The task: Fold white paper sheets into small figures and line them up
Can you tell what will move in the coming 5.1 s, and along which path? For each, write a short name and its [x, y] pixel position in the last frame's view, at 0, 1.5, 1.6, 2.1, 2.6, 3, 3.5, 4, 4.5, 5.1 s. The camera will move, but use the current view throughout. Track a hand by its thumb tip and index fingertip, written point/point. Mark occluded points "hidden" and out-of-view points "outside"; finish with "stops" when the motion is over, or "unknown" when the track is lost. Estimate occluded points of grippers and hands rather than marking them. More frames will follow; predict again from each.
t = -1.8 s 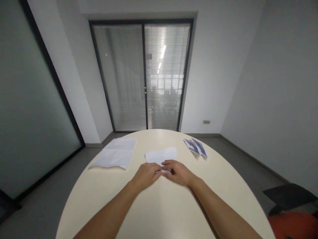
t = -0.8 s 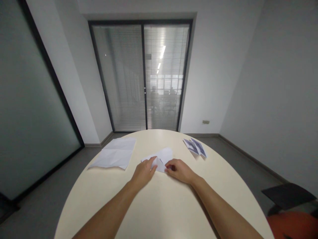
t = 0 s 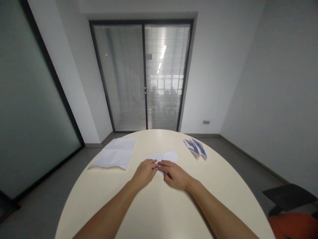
folded white paper sheet: [161, 159] [160, 165] stops
left hand: [157, 168]/[160, 165] [162, 174]/[155, 161] [162, 175]/[156, 161] [164, 176]/[159, 162] [164, 178]/[160, 163] [164, 178]/[160, 164] [164, 180]/[165, 168] [164, 182]/[167, 170] [165, 183]/[167, 169] [165, 179]/[166, 171]
right hand: [166, 175]/[155, 168] [166, 175]/[163, 164] [166, 175]/[163, 164] [164, 175]/[161, 164] [163, 174]/[160, 164] [166, 169]/[162, 163] [166, 169]/[168, 156] [172, 163]/[171, 157] [173, 163]/[170, 157] [172, 164]/[167, 162]

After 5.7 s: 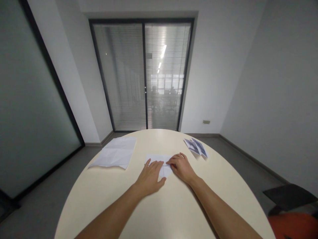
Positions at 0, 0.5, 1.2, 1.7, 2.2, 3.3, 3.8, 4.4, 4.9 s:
folded white paper sheet: [163, 167] [164, 168] [164, 166] [162, 166] [163, 166] [163, 166] [162, 162] stops
left hand: [165, 178]/[165, 165] [165, 180]/[165, 166] [166, 181]/[166, 166] [166, 180]/[164, 164] [165, 179]/[164, 163] [164, 176]/[163, 165] [157, 170]/[160, 163] [151, 161]/[153, 162] [150, 157]/[151, 155]
right hand: [172, 165]/[166, 164] [171, 166]/[164, 166] [168, 160]/[166, 160] [164, 169]/[164, 159] [166, 169]/[164, 160] [165, 177]/[164, 161] [168, 169]/[164, 161] [174, 161]/[171, 161] [176, 154]/[174, 154]

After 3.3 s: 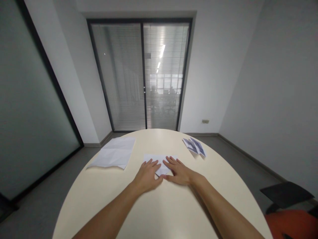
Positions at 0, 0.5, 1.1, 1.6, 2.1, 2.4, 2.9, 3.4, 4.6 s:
folded white paper sheet: [161, 165] [161, 162] [161, 158] [162, 160] [165, 169] [165, 170] [161, 168] [160, 167] [162, 163]
left hand: [163, 176]/[162, 165] [156, 170]/[159, 163] [150, 161]/[152, 162] [149, 157]/[150, 155] [155, 168]/[158, 165] [156, 168]/[159, 169] [154, 166]/[156, 167] [152, 165]/[153, 164] [158, 171]/[156, 167]
right hand: [164, 177]/[163, 161] [167, 168]/[163, 161] [173, 160]/[170, 161] [175, 153]/[173, 153] [177, 157]/[176, 160] [179, 159]/[176, 154] [168, 166]/[166, 159] [168, 167]/[167, 161] [171, 163]/[172, 157]

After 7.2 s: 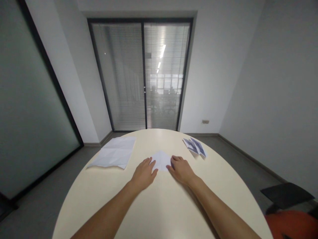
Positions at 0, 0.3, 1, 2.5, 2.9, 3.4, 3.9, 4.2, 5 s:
left hand: [156, 169]/[156, 161] [157, 169]/[156, 162] [157, 168]/[157, 163] [151, 161]/[153, 161] [150, 162]/[153, 160] [149, 162]/[151, 160] [149, 165]/[156, 164] [154, 167]/[159, 165] [155, 167]/[159, 166]
right hand: [167, 166]/[169, 161] [162, 172]/[166, 158] [165, 172]/[165, 159] [173, 163]/[168, 158] [174, 161]/[170, 156] [175, 161]/[170, 156] [175, 161]/[170, 155] [175, 160]/[170, 156] [178, 161]/[171, 156]

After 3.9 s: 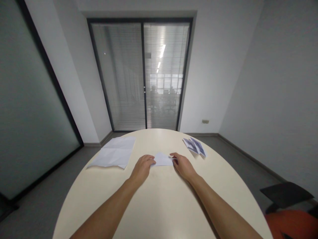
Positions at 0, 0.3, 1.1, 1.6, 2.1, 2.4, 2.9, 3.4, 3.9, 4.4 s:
left hand: [149, 164]/[156, 163] [153, 166]/[159, 164] [155, 167]/[159, 165] [155, 167]/[159, 165] [160, 171]/[160, 162] [160, 171]/[157, 160] [159, 168]/[157, 159] [158, 165]/[158, 157] [158, 157]/[159, 157] [159, 160]/[160, 162]
right hand: [174, 160]/[170, 155] [175, 160]/[170, 155] [178, 161]/[171, 155] [171, 160]/[167, 154] [163, 168]/[166, 157] [161, 170]/[165, 157] [163, 168]/[164, 157] [165, 160]/[162, 157] [164, 156]/[161, 157] [164, 158]/[162, 159]

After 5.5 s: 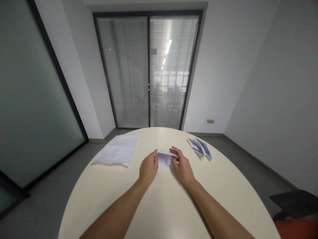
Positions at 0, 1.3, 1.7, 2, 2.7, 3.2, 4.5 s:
folded white paper sheet: [165, 158] [164, 163] [165, 162] [169, 168] [166, 167] [165, 167] [165, 164]
left hand: [156, 155]/[158, 150] [158, 155]/[155, 149] [161, 165]/[165, 160] [167, 174]/[171, 167] [168, 171]/[168, 165] [166, 168]/[164, 165] [167, 174]/[169, 164]
right hand: [174, 158]/[171, 148] [164, 177]/[157, 165] [166, 170]/[160, 167] [173, 164]/[168, 159] [170, 166]/[167, 159] stops

